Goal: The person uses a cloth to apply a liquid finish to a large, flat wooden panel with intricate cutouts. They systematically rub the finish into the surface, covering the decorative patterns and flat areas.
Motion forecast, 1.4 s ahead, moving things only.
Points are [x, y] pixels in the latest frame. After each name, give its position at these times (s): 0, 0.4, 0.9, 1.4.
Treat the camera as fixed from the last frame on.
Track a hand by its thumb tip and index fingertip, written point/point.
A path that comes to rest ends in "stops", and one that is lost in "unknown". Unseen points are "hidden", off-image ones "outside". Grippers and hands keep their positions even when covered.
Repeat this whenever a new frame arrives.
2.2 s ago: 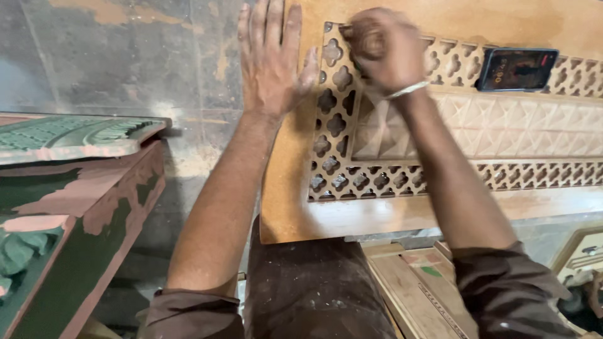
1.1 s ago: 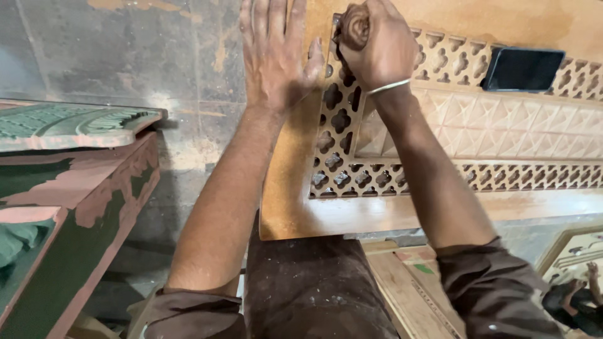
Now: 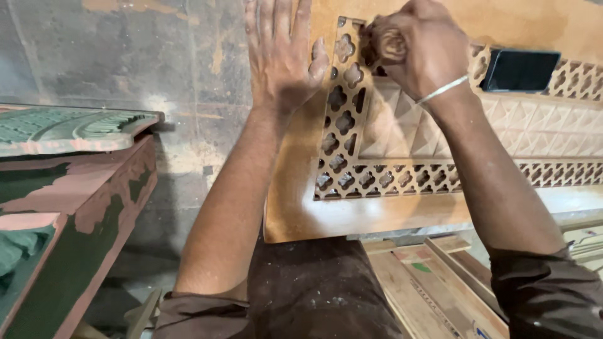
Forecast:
brown stained cloth wad: [384, 44] [364, 67] [376, 79] [355, 90]
right hand: [373, 66]/[377, 39] [373, 75]/[353, 51] [372, 87]/[363, 55] [371, 72]/[362, 61]

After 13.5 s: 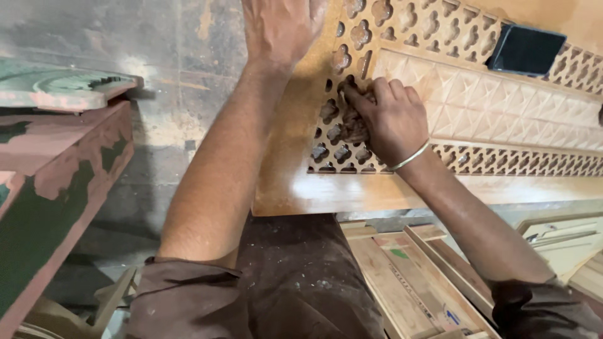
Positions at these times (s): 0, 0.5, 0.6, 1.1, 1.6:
brown stained cloth wad: [355, 115] [347, 112] [370, 102] [365, 99] [386, 71]
right hand: [361, 114]/[352, 93] [350, 118]/[350, 99] [367, 120]/[362, 98] [387, 109]/[359, 80] [393, 92]/[389, 68]

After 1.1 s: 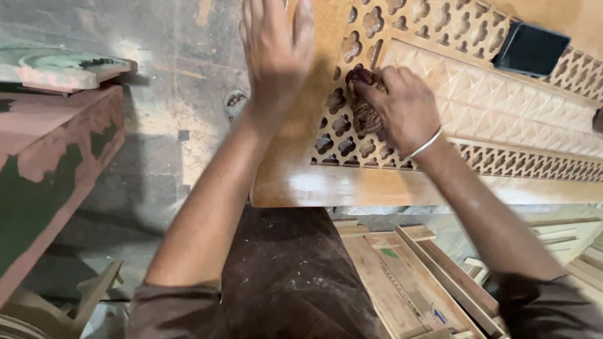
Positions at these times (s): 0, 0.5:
brown stained cloth wad: [365, 102] [387, 75]
left hand: [301, 12]/outside [317, 45]/[286, 4]
right hand: [386, 113]/[360, 82] [393, 97]/[390, 73]

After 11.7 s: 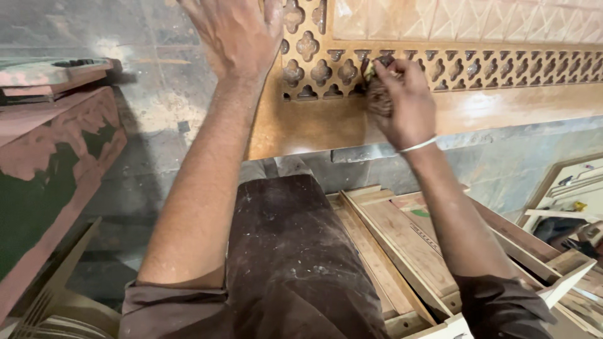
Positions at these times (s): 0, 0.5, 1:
right hand: [376, 105]/[384, 69] [386, 98]/[373, 75] [383, 101]/[383, 78]

